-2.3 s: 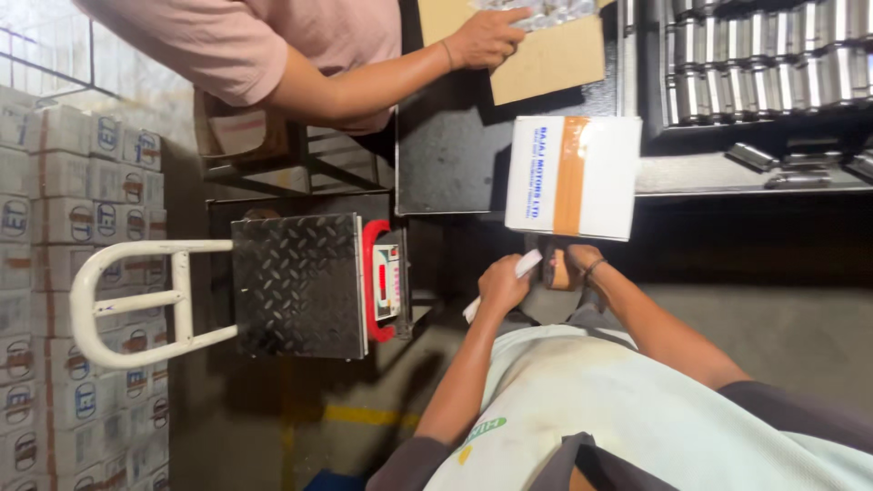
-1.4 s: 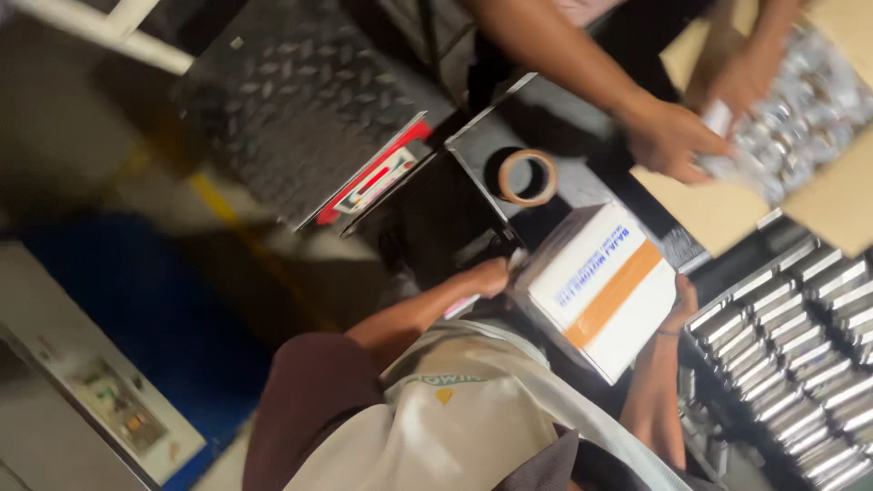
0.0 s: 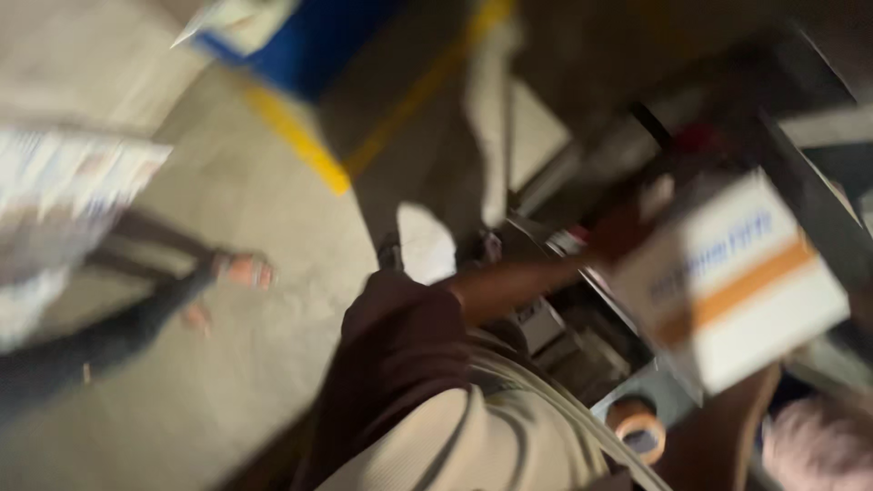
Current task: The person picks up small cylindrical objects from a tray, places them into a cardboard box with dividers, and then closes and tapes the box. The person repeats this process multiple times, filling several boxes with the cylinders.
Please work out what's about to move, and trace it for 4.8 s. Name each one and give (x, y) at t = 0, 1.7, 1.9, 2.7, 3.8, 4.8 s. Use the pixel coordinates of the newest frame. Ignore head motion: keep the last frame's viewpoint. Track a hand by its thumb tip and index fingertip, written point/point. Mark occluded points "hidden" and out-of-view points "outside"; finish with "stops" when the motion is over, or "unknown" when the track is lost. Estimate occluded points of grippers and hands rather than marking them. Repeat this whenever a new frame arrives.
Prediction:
white taped carton with blue print: (730, 280) outside outside hidden hidden hidden
white cardboard carton: hidden hidden hidden hidden outside (601, 479)
folded bundle of plastic bags: (655, 198) outside outside (264, 201) (657, 407) (692, 407)
left hand: (670, 228)/(670, 212) outside outside (244, 220)/(252, 208) (623, 435)/(652, 416) (650, 442)/(752, 416)
right hand: (822, 269)/(796, 254) outside outside outside (549, 472)/outside (580, 490)/outside

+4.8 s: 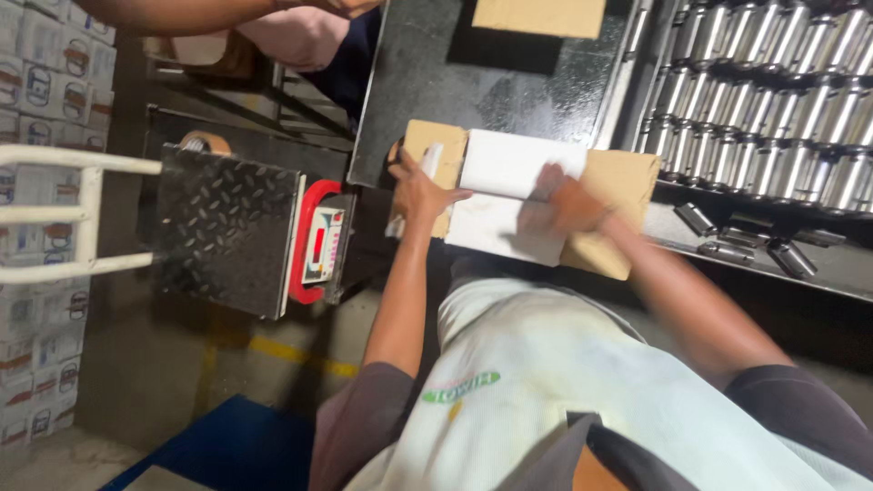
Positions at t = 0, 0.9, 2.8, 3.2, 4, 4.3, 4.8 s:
white cardboard carton: (522, 195) (520, 192) (515, 195) (515, 185) (525, 211) (528, 202) (508, 220)
brown tape roll: (397, 155) (397, 155) hidden (475, 193) (417, 251) (389, 172) (389, 172)
folded bundle of plastic bags: (416, 188) (500, 221) (470, 311) (443, 304) (394, 293) (444, 253) (433, 270)
left hand: (463, 192)/(395, 148) (532, 230)/(527, 191) (513, 261)/(500, 248) (511, 250)/(494, 245) (409, 276)/(420, 267) (453, 223)/(450, 224) (440, 281)/(446, 280)
right hand: (541, 207)/(545, 158) (495, 173)/(501, 143) (463, 138)/(489, 133) (459, 196)/(469, 188) (405, 256)/(417, 231) (482, 167)/(482, 160) (526, 136)/(517, 145)

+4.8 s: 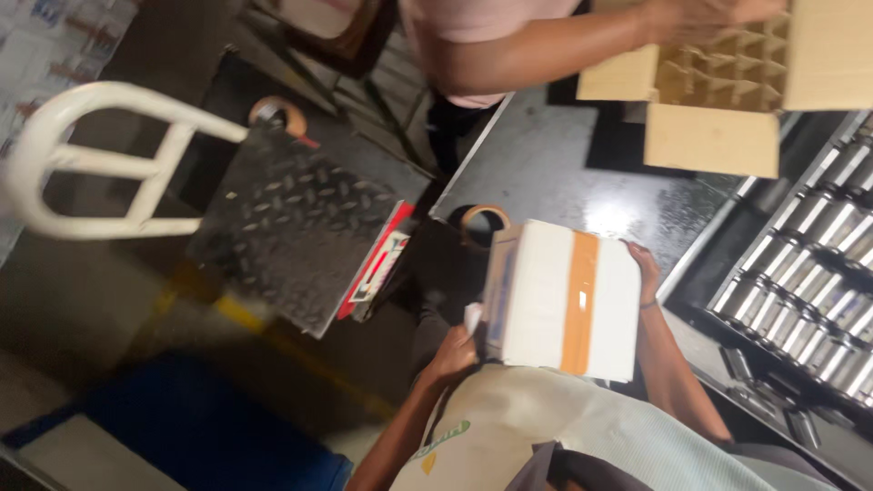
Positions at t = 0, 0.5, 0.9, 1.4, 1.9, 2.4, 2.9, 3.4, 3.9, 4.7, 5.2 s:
white cardboard carton: (566, 300) (316, 220) (303, 210) (366, 216) outside outside outside outside hidden hidden hidden
cardboard box with dividers: (719, 61) (719, 61) (719, 61) (719, 61) (719, 61) (719, 61) (719, 61) (719, 61) (719, 61) (719, 61) (643, 110)
folded bundle of plastic bags: (472, 321) (261, 291) (255, 321) (338, 289) outside outside outside outside outside (423, 399) (473, 225)
left hand: (478, 334)/(481, 334) (271, 279)/(284, 288) (237, 279)/(268, 289) (336, 274)/(343, 272) outside outside outside outside outside (442, 392)/(433, 396) (488, 229)/(487, 215)
right hand: (625, 236)/(608, 238) (344, 155)/(348, 152) (353, 150)/(353, 151) (292, 152)/(295, 169) outside outside outside outside outside (595, 276)/(600, 260) (607, 189)/(650, 155)

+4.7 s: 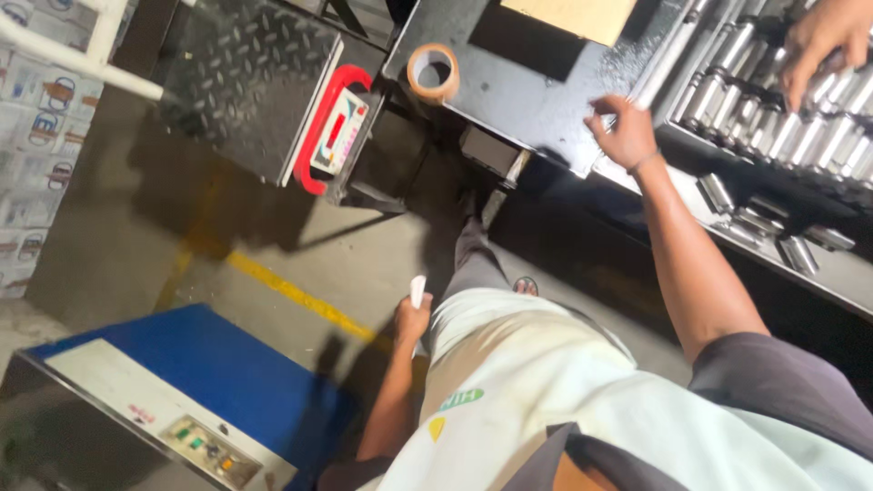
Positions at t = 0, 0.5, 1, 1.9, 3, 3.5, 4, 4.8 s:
cardboard box with dividers: (573, 16) outside outside (629, 91) (591, 107) (587, 114) (592, 104) (608, 45)
folded bundle of plastic bags: (417, 295) (450, 86) (549, 22) (564, 141) hidden hidden hidden (581, 138)
left hand: (436, 285)/(428, 293) (465, 86)/(465, 76) (551, 26)/(550, 4) (582, 150)/(565, 141) unknown
right hand: (581, 116)/(585, 100) (592, 31)/outside (599, 94)/(640, 70) (624, 198)/(646, 180) (647, 157)/(655, 146) (644, 159)/(648, 152) (636, 155)/(639, 149) (659, 117)/(655, 126)

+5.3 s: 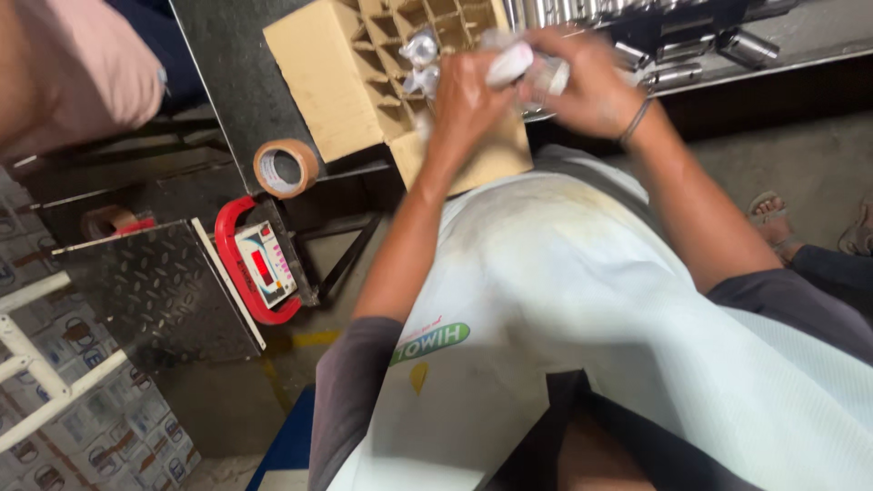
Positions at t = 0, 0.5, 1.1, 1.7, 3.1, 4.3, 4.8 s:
folded bundle of plastic bags: (505, 67) (451, 74) (428, 124) (435, 116) (464, 80) (432, 44) (408, 65)
clear plastic bag: (546, 71) (485, 54) (496, 108) hidden hidden hidden hidden
clear plastic bag: hidden hidden hidden hidden (416, 85) (478, 64) (445, 44)
left hand: (514, 63)/(504, 56) (473, 65)/(465, 76) (433, 87)/(436, 77) (430, 96)/(435, 81) (459, 83)/(464, 72) (460, 54)/(458, 51) (428, 72)/(418, 76)

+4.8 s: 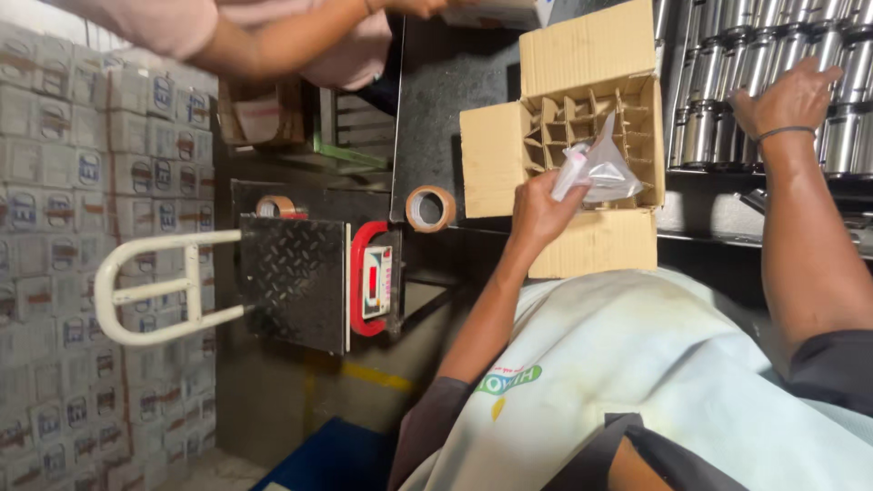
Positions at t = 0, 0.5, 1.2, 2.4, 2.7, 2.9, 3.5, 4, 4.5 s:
folded bundle of plastic bags: (569, 173) (588, 164) (542, 212) (607, 197) (631, 200) (603, 163) (628, 194) (579, 216) (643, 178)
clear plastic bag: (608, 166) (635, 159) (641, 197) hidden hidden hidden hidden hidden hidden
clear plastic bag: hidden hidden hidden (667, 170) (666, 213) (624, 161) (677, 197) (629, 202) hidden
steel cylinder: hidden hidden hidden hidden hidden hidden (688, 181) (629, 198) hidden
left hand: (585, 184)/(573, 184) (608, 167)/(598, 173) (560, 182)/(565, 186) (629, 176)/(633, 168) (660, 193)/(654, 185) (623, 173)/(618, 171) (644, 196)/(664, 172) (556, 218)/(565, 186) (655, 186)/(647, 171)

